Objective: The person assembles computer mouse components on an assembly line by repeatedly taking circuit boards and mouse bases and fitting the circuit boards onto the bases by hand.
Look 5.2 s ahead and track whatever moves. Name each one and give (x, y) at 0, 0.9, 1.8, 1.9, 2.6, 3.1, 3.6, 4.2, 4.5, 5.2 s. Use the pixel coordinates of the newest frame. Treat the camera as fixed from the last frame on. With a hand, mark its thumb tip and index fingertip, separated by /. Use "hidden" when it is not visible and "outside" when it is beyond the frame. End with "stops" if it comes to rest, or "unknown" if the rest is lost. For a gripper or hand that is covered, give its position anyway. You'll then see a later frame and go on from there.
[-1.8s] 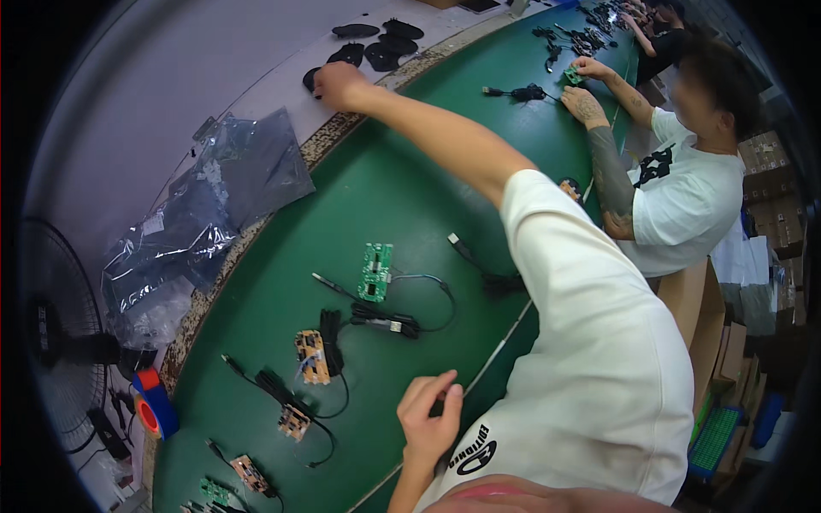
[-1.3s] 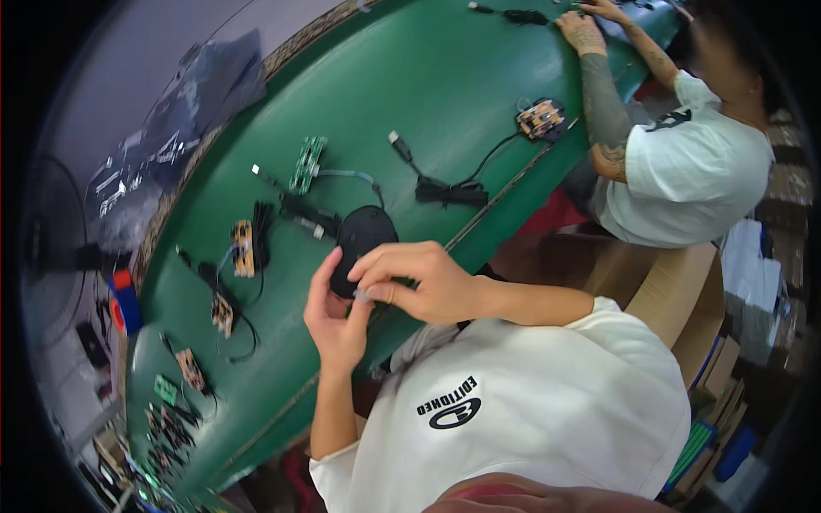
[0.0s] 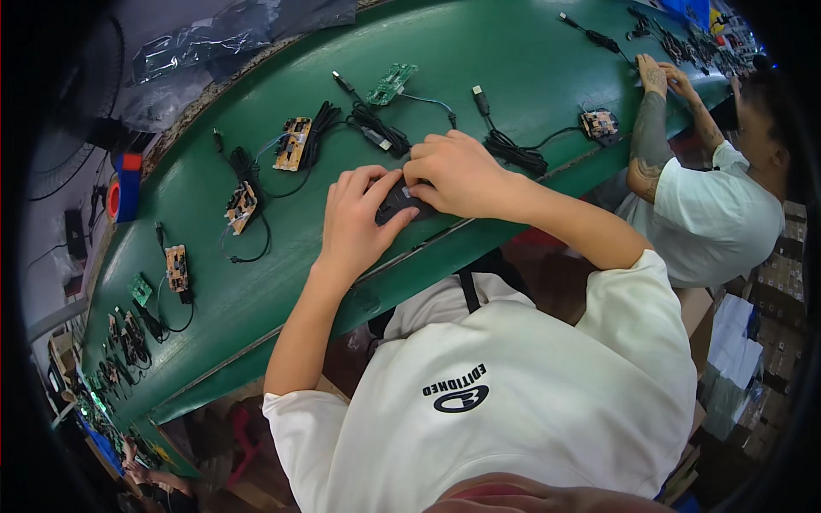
black mouse base: (404, 203) (418, 191) stops
mouse circuit board with USB cable: (391, 85) (394, 82) (272, 79) (269, 130) (392, 239) (414, 272) (417, 140) (422, 146) (421, 148) (414, 149)
left hand: (409, 213)/(399, 174) (343, 163)/(320, 133) (284, 67)/(274, 41) (302, 116)/(271, 69) (339, 189)/(351, 243) (335, 251)/(338, 266) (349, 189)/(353, 177) (379, 206)/(377, 199) (367, 217)/(384, 202) (380, 200)/(375, 194)
right hand: (417, 189)/(414, 183) (388, 125)/(395, 114) (334, 78)/(324, 2) (294, 79)/(292, 39) (415, 282)/(366, 242) (410, 273)/(403, 265) (388, 156)/(394, 150) (392, 160)/(402, 152) (390, 166)/(401, 156) (385, 167)/(395, 153)

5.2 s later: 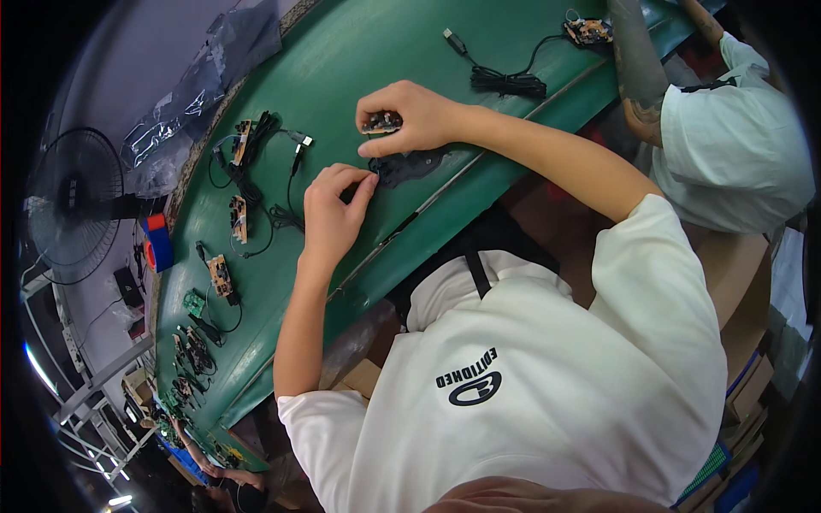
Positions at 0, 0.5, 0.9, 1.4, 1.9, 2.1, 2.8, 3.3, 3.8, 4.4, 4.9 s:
black mouse base: (408, 164) (416, 154) (408, 154) (425, 141) (447, 142) (449, 134) (451, 130) (452, 124) (468, 122) (474, 123) (482, 123)
mouse circuit board with USB cable: (382, 123) (373, 128) (376, 124) (379, 118) (432, 135) (441, 130) (443, 129) (445, 120) (459, 112) (466, 115) (470, 116)
left hand: (373, 180)/(368, 175) (379, 177)/(381, 161) (371, 183)/(374, 153) (389, 174)/(386, 146) (420, 155)/(422, 131) (419, 155)/(426, 123) (432, 167)/(424, 125) (442, 154)/(430, 124) (447, 157)/(433, 123) (457, 152)/(439, 121) (457, 151)/(444, 119)
right hand: (365, 148)/(375, 132) (380, 134)/(379, 122) (370, 144)/(365, 133) (385, 149)/(361, 125) (452, 169)/(425, 135) (467, 148)/(442, 131) (467, 140)/(453, 136) (465, 141)/(444, 129) (481, 127)/(463, 106) (491, 122)/(473, 104) (484, 120)/(475, 105)

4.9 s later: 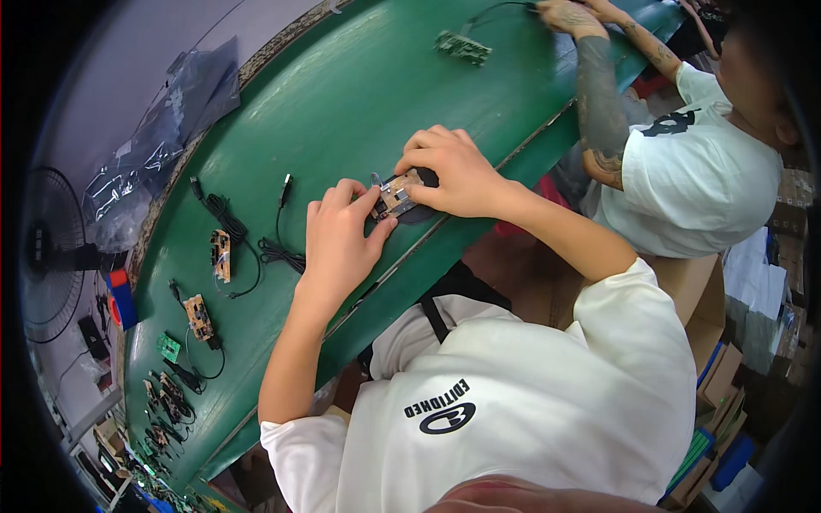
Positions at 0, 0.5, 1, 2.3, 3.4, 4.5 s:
black mouse base: (410, 199) (413, 193) (421, 188) hidden (477, 162) (477, 162)
black mouse base: hidden hidden hidden outside (257, 110) (306, 284)
mouse circuit board with USB cable: (399, 194) (402, 189) (414, 184) hidden (482, 132) (482, 132)
mouse circuit board with USB cable: (221, 255) (221, 255) (221, 255) (232, 253) (238, 252) (212, 266)
left hand: (389, 223)/(377, 192) (391, 223)/(376, 189) (399, 226)/(386, 193) (246, 253)/(223, 232) (257, 247)/(235, 225) (224, 256)/(207, 242)
right hand: (414, 190)/(405, 175) (421, 189)/(410, 168) (434, 202)/(422, 185) (363, 148)/(344, 133) (268, 94)/(274, 75) (329, 251)/(333, 242)

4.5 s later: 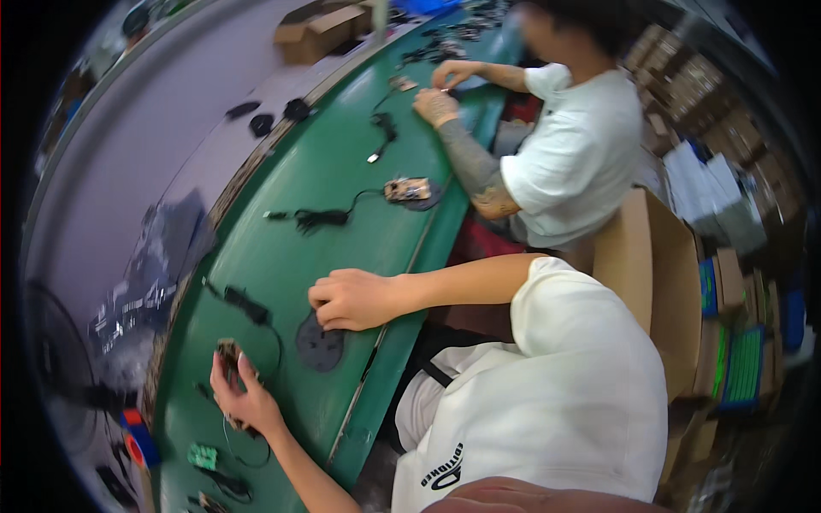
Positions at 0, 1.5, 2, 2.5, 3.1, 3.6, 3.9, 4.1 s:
black mouse base: (321, 340) (335, 330) (336, 324) (341, 330) stops
mouse circuit board with USB cable: (231, 363) (249, 342) (249, 342) (249, 342) (249, 342) (249, 342) (249, 342) (258, 332)
small clear sensor lens: hidden hidden (336, 306) (342, 325) (341, 324) (341, 324) (341, 324) hidden
left hand: (239, 358)/(219, 350) (347, 360)/(339, 347) (340, 353)/(323, 330) (346, 358)/(326, 337) (359, 368)/(336, 341) (356, 369)/(334, 341) (288, 353)/(265, 338) (275, 332)/(237, 308)
right hand: (330, 328)/(331, 319) (185, 238)/(184, 234) (352, 304)/(348, 299) (358, 329)/(347, 323) (336, 101)/(343, 96) (228, 197)/(229, 193) (276, 253)/(270, 242) (309, 336)/(302, 325)

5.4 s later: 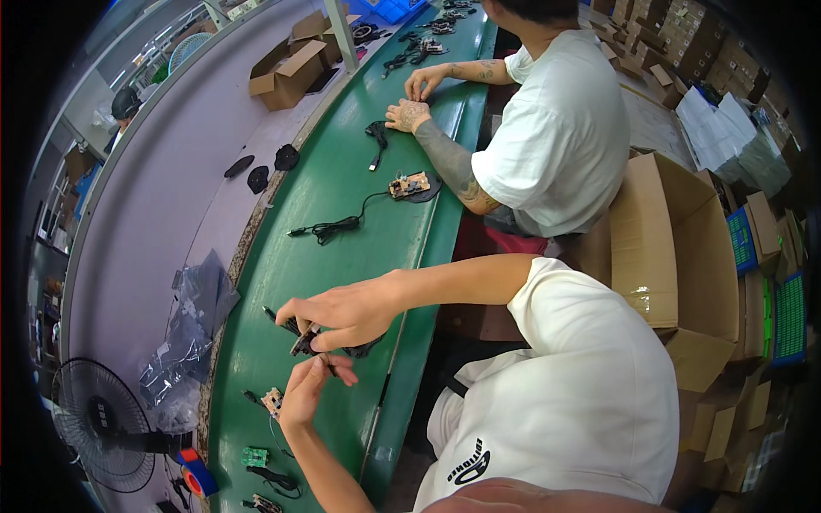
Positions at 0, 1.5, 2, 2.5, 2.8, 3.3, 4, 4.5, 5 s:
black mouse base: (363, 344) (363, 344) (363, 344) (363, 344) (363, 344) (363, 344) (363, 344) (363, 344) (376, 324)
mouse circuit board with USB cable: (305, 340) (340, 319) (344, 321) (343, 320) (344, 320) (344, 314) (344, 312) (344, 306) (347, 304)
left hand: (315, 353)/(349, 359) (352, 354)/(348, 352) (354, 363)/(352, 354) (355, 378)/(355, 349) (352, 379)/(355, 352) (363, 382)/(359, 352) (356, 352)/(352, 344) (374, 362)/(361, 343) (360, 339)/(356, 339)
right hand: (318, 342)/(286, 323) (344, 339)/(331, 323) (346, 343)/(339, 327) (343, 342)/(337, 327) (344, 341)/(338, 326) (345, 335)/(338, 320) (344, 334)/(338, 318) (342, 326)/(339, 311) (350, 320)/(349, 309)

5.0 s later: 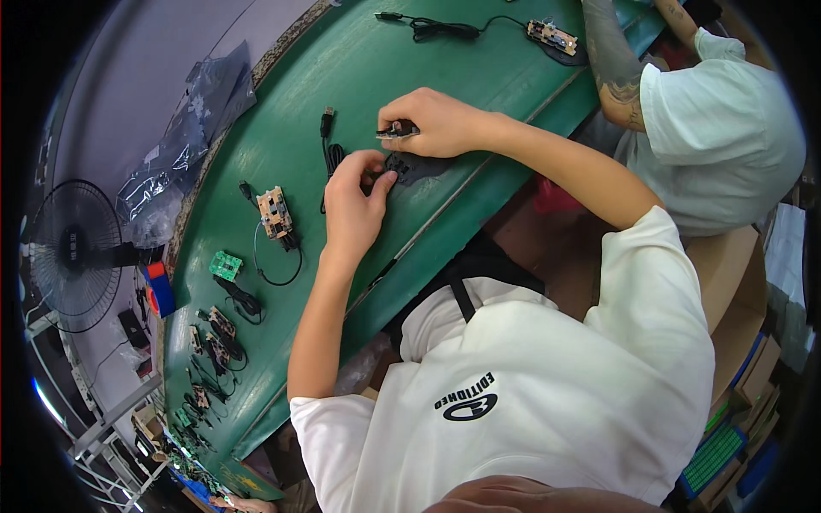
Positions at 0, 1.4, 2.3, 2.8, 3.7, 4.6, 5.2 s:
black mouse base: (561, 46) (420, 163) (420, 164) (432, 167) (437, 162) (482, 95) (374, 102)
black mouse base: (417, 165) (422, 162) (420, 163) (433, 167) (438, 164) (483, 95) (374, 102)
mouse circuit board with USB cable: (398, 131) (413, 159) (417, 160) (425, 162) (430, 158) (470, 92) (365, 102)
left hand: (391, 174)/(386, 172) (404, 175)/(403, 149) (419, 185)/(404, 154) (417, 190)/(404, 161) (425, 188)/(413, 157) (425, 197)/(426, 178) (166, 227)/(168, 127)
right hand: (390, 148)/(394, 136) (441, 176)/(423, 158) (441, 171)/(428, 162) (455, 164)/(437, 148) (448, 156)/(444, 145) (474, 74)/(468, 65) (201, 72)/(143, 135)

